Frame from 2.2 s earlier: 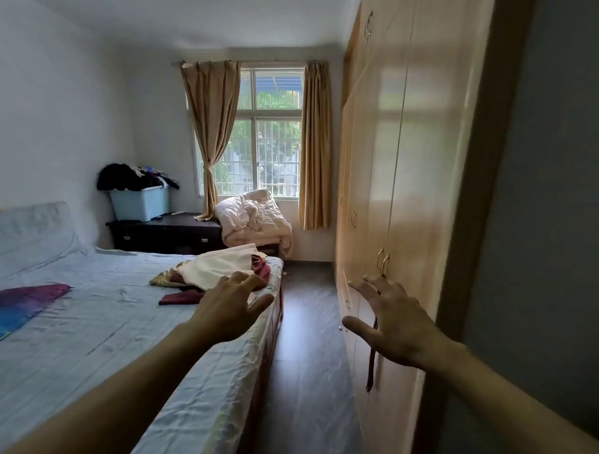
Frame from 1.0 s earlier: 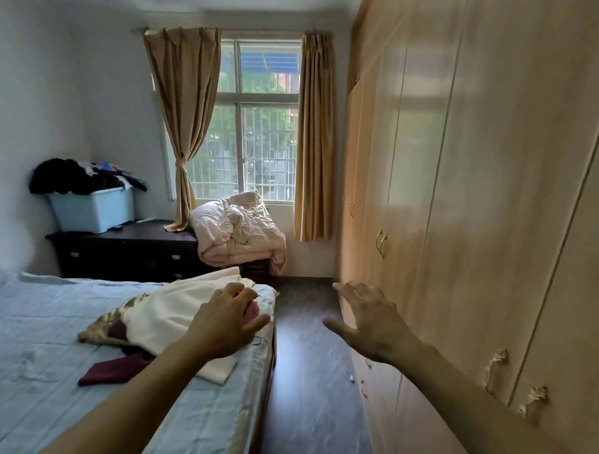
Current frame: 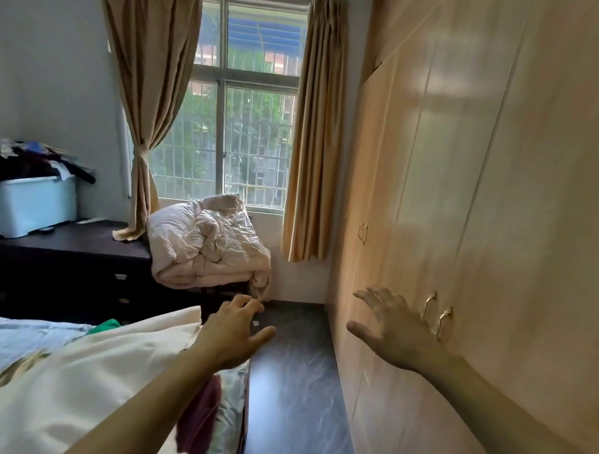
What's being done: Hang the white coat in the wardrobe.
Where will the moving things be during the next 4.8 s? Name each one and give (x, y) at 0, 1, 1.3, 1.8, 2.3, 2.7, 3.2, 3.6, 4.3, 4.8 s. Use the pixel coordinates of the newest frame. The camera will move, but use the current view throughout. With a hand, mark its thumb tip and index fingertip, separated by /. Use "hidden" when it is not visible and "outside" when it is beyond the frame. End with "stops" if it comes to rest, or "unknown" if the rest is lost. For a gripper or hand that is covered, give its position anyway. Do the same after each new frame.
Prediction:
left hand: (277, 328)/(264, 304) (280, 239)/(273, 231) (260, 225)/(253, 220) (233, 223)/(224, 219) (213, 217)/(201, 214) (176, 223)/(163, 222) (135, 238)/(118, 243) (109, 242)/(96, 247) (63, 289)/(47, 300) (2, 344)/outside
right hand: (346, 320)/(354, 289) (303, 235)/(306, 225) (280, 221)/(281, 213) (250, 215)/(246, 210) (227, 204)/(218, 203) (186, 210)/(177, 205) (137, 224)/(122, 221) (105, 230)/(86, 230) (59, 271)/(34, 276) (7, 323)/outside

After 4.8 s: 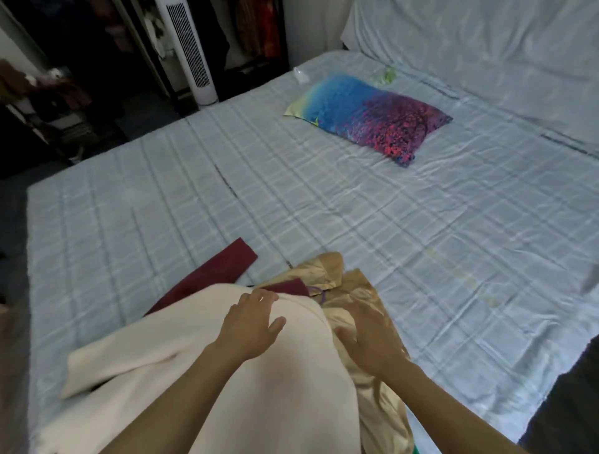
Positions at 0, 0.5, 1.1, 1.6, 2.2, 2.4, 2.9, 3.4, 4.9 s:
white coat on purple hanger: (257, 388) (267, 399) (269, 404) (267, 381) (281, 313) (278, 329) outside outside hidden
left hand: (285, 314)/(277, 294) (267, 306)/(273, 284) (256, 322)/(266, 309) (246, 296)/(244, 279) (52, 230)/(41, 205) unknown
right hand: (336, 326)/(341, 305) (315, 347)/(327, 325) (328, 349)/(331, 343) (328, 315)/(326, 292) (356, 225)/(342, 185) unknown

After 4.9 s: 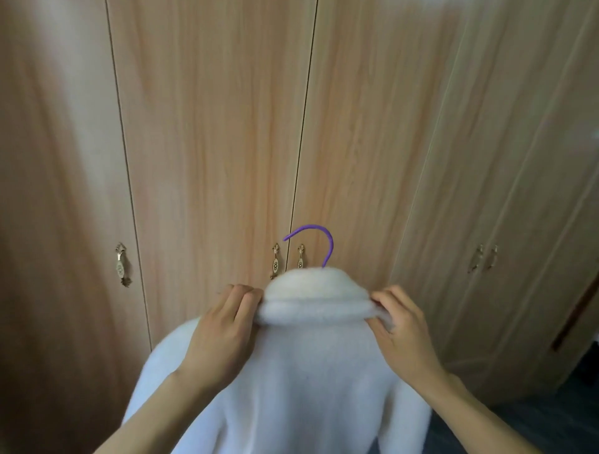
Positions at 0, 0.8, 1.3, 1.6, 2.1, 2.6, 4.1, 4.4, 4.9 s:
white coat on purple hanger: (304, 374) (265, 311) (255, 304) (247, 314) (257, 344) (287, 357) (232, 321) (256, 344) (311, 362)
right-hinged wooden wardrobe door: (365, 178) (365, 178) (362, 195) (364, 202) (413, 222) (380, 202) (372, 199) (399, 222) (437, 216)
left hand: (244, 319)/(259, 299) (229, 275)/(238, 265) (219, 274)/(227, 263) (218, 277)/(228, 266) (239, 306)/(254, 290) (263, 312)/(277, 298) (203, 291)/(219, 278) (236, 305)/(250, 293) (294, 310)/(310, 297)
right hand: (369, 314)/(367, 307) (306, 258)/(311, 245) (284, 264)/(287, 243) (277, 263)/(295, 252) (341, 315)/(330, 277) (338, 282)/(355, 261) (290, 287)/(292, 261) (329, 307)/(325, 290) (391, 336)/(392, 325)

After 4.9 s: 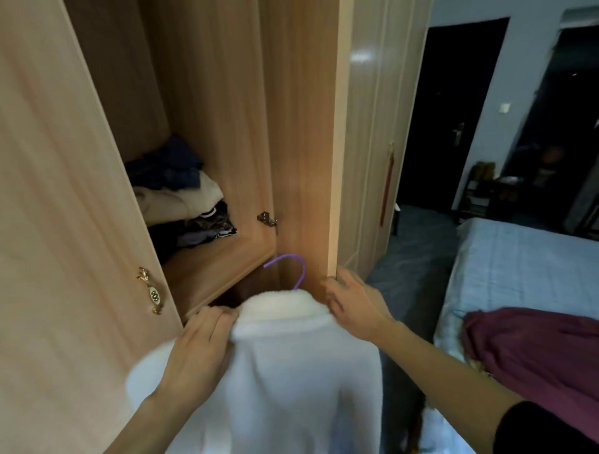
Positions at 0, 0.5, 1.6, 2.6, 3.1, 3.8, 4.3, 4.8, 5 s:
white coat on purple hanger: (281, 384) (327, 355) (349, 339) (255, 286) (271, 280) (283, 388) outside outside outside
right-hinged wooden wardrobe door: (309, 159) (335, 144) (331, 140) stops
left-hinged wooden wardrobe door: (61, 243) (61, 243) (61, 243) outside outside outside hidden hidden hidden
left hand: (225, 341)/(236, 313) (275, 318)/(284, 292) (287, 310)/(292, 283) (174, 245)/(154, 238) (181, 263)/(162, 246) (177, 436)/(159, 386) unknown
right hand: (331, 297)/(324, 284) (378, 266)/(386, 226) (373, 254)/(370, 226) (272, 238)/(269, 233) (268, 237)/(267, 230) (256, 300)/(254, 294) outside outside outside

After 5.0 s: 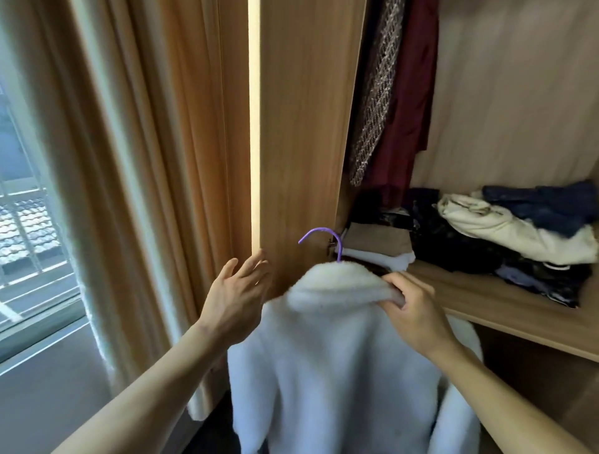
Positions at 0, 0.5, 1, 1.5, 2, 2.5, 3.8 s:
white coat on purple hanger: (342, 374) (396, 355) (577, 261) outside outside outside outside
left hand: (253, 294)/(265, 280) (344, 285)/(343, 277) (495, 188)/(500, 167) (581, 67)/(585, 55) outside outside outside
right hand: (378, 298)/(379, 291) (446, 286)/(449, 282) outside outside outside outside outside

